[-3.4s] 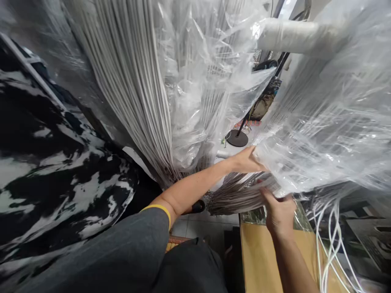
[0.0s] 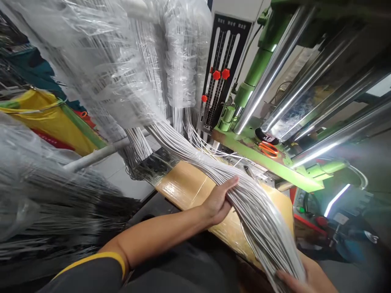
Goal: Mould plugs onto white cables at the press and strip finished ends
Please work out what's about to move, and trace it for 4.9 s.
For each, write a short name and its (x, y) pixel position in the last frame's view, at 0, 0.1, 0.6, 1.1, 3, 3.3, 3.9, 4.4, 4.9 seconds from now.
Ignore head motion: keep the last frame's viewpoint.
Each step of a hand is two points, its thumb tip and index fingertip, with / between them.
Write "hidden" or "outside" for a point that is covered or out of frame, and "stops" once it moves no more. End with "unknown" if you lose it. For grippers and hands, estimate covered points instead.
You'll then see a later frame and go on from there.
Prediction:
thick bundle of white cables: (235, 183) (226, 184) (218, 195) (216, 193) (214, 184) (204, 187) (194, 184) (196, 171) (201, 172)
left hand: (241, 177)/(240, 180) (230, 176)/(228, 178) (217, 205)/(217, 200) (222, 224)/(217, 211) (211, 217)/(213, 221) (211, 212)/(211, 213) (184, 208)/(189, 216) (164, 200)/(169, 202) (179, 187)/(179, 188)
right hand: (279, 266)/(275, 255) (261, 249)/(257, 244) (250, 231)/(246, 226) (249, 228)/(244, 224) (251, 210)/(250, 210) (235, 220)/(240, 198) (207, 200)/(213, 182) (221, 185)/(223, 173) (222, 187)/(227, 174)

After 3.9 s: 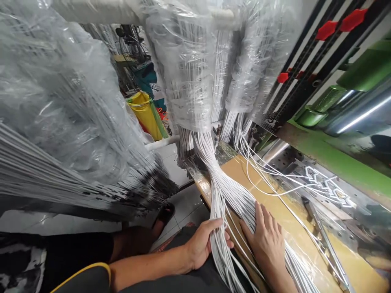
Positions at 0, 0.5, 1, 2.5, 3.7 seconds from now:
thick bundle of white cables: (235, 195) (240, 182) (246, 186) (256, 199) (250, 196)
left hand: (223, 218)/(224, 228) (205, 200)/(207, 203) (221, 193)/(219, 194) (258, 213)/(260, 215) (218, 162)/(213, 166)
right hand: (246, 219)/(258, 202) (266, 209)/(271, 195) (268, 212)/(277, 199) (284, 241)/(281, 231) (275, 228)/(280, 218)

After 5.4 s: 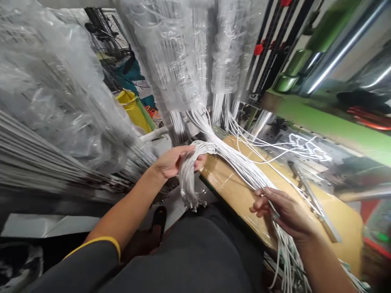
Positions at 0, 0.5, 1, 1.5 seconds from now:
thick bundle of white cables: (238, 164) (235, 161) (254, 176) (274, 182)
left hand: (196, 149)/(199, 153) (186, 169)/(186, 167) (239, 188)/(256, 164) (264, 180)/(268, 173)

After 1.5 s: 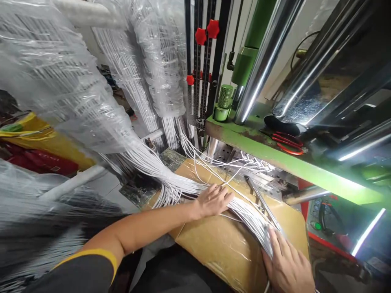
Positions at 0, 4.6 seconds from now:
thick bundle of white cables: (235, 207) (213, 204)
small bunch of white cables with moulded plugs: (208, 161) (189, 155)
long metal fixture bar: (264, 205) (258, 187)
left hand: (226, 207)/(228, 197) (204, 180)/(209, 183)
right hand: (265, 254)/(268, 232) (273, 212)/(272, 209)

